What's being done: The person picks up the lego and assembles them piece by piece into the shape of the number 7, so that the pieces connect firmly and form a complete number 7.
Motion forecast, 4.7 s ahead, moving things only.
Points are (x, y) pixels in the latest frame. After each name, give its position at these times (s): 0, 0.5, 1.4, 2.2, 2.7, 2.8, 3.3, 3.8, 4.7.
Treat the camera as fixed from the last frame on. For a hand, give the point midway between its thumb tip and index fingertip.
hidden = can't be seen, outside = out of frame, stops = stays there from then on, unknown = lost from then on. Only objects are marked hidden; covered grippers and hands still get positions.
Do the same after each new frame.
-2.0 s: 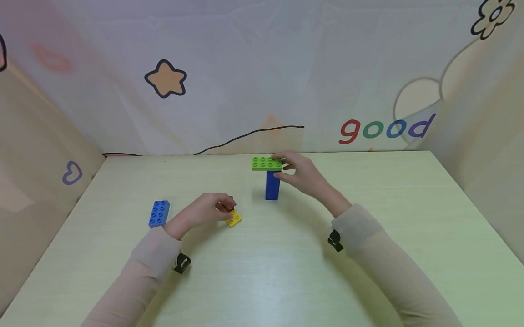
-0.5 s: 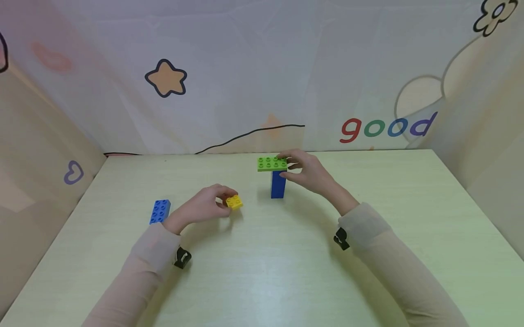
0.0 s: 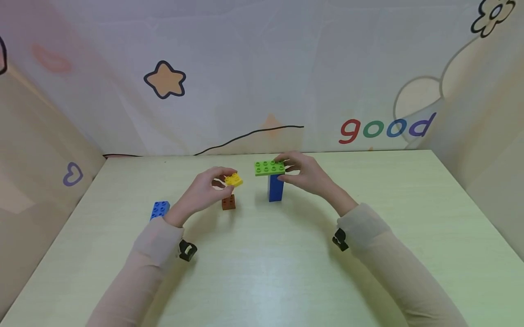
small yellow lego plate: (234, 180) (241, 171) stops
light blue 2x4 lego brick: (161, 211) (161, 211) (161, 211) (161, 211) (161, 211) (161, 211) (161, 211) (161, 211) (181, 217)
left hand: (240, 180) (245, 172) (248, 172) (248, 171) (223, 171) (214, 174) (182, 186) (169, 196) (189, 205)
right hand: (278, 169) (274, 170) (257, 169) stops

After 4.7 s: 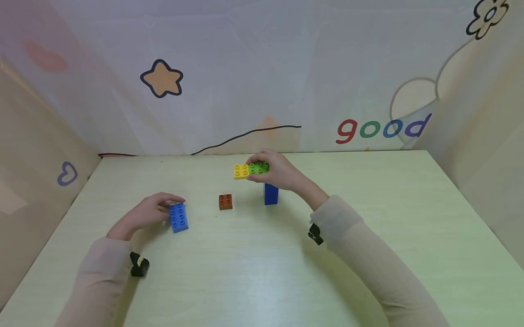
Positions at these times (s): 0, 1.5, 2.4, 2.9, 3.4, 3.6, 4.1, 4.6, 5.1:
light blue 2x4 lego brick: (178, 217) (217, 165) (247, 164) (248, 165) (247, 167) (247, 167) (248, 168) stops
left hand: (186, 205) (216, 169) (244, 166) (245, 167) (246, 167) (246, 167) (250, 168) stops

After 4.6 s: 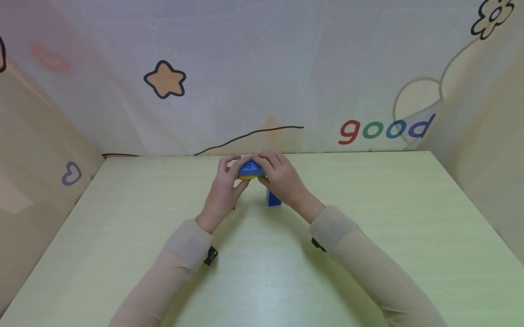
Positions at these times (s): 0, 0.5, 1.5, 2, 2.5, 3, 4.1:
blue lego column topped with green plate: (273, 196) (273, 196) (274, 195) (274, 195) (274, 194) (274, 184) (275, 183)
left hand: (254, 169) (253, 169) (254, 172) (254, 172) (255, 172) (253, 169) (237, 186)
right hand: (259, 167) (259, 167) (262, 169) (262, 170) (262, 170) (278, 167) (281, 170)

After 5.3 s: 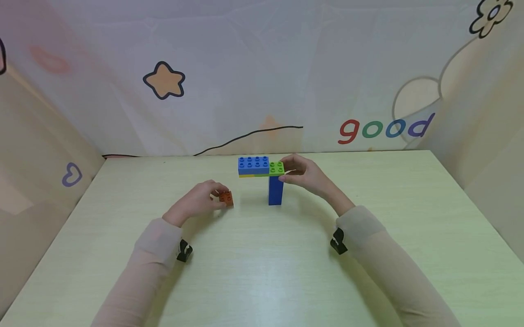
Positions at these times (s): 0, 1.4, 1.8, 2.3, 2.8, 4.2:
light blue 2x4 lego brick: (254, 165) (253, 165) (254, 165) (253, 164) (262, 164) (264, 169)
brown 2x2 lego brick: (226, 199) (228, 150) (241, 147) (265, 151) (274, 157) (277, 166)
left hand: (232, 196) (233, 152) (246, 150) (267, 154) (277, 159) (277, 165)

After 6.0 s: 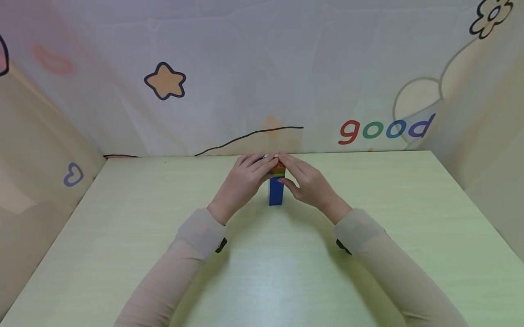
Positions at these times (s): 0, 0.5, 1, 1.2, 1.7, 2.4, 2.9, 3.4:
blue lego column topped with green plate: (276, 184) (276, 184) (275, 184) (275, 184) (274, 187) (274, 198) (276, 205) (277, 209)
small yellow lego plate: hidden hidden (249, 177) (248, 177) (246, 174) (246, 178) (248, 185) (249, 192)
light blue 2x4 lego brick: hidden (264, 169) (254, 166) (255, 166) (253, 163) (254, 170) (256, 177) (256, 183)
brown 2x2 lego brick: (278, 168) (277, 167) (277, 165) (277, 165) (276, 162) (274, 170) (275, 177) (275, 182)
left hand: (277, 169) (272, 167) (248, 165) (247, 166) (246, 162) (245, 167) (247, 175) (247, 182)
right hand: (280, 170) (281, 169) (281, 166) (281, 166) (280, 163) (280, 168) (282, 176) (281, 181)

